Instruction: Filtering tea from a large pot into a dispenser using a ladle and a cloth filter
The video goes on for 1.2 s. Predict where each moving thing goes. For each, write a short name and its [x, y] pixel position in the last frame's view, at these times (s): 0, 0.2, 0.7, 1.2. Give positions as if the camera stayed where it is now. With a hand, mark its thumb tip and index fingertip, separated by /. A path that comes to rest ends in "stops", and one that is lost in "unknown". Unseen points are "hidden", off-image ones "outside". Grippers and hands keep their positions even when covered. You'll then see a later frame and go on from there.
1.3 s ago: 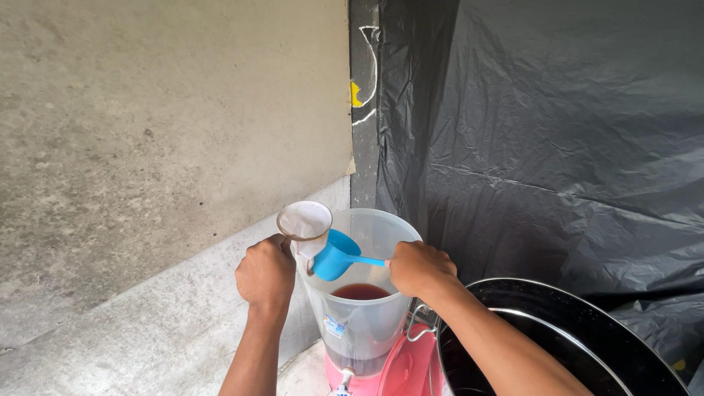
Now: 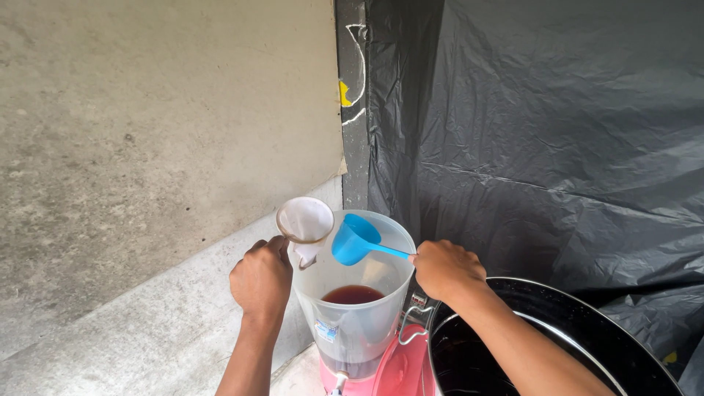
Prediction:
blue plastic ladle: [360, 241] [346, 244] [336, 255] [329, 266]
right hand: [420, 253]/[426, 259] [406, 257]/[412, 265] [393, 264]/[398, 272] [389, 275]/[389, 280]

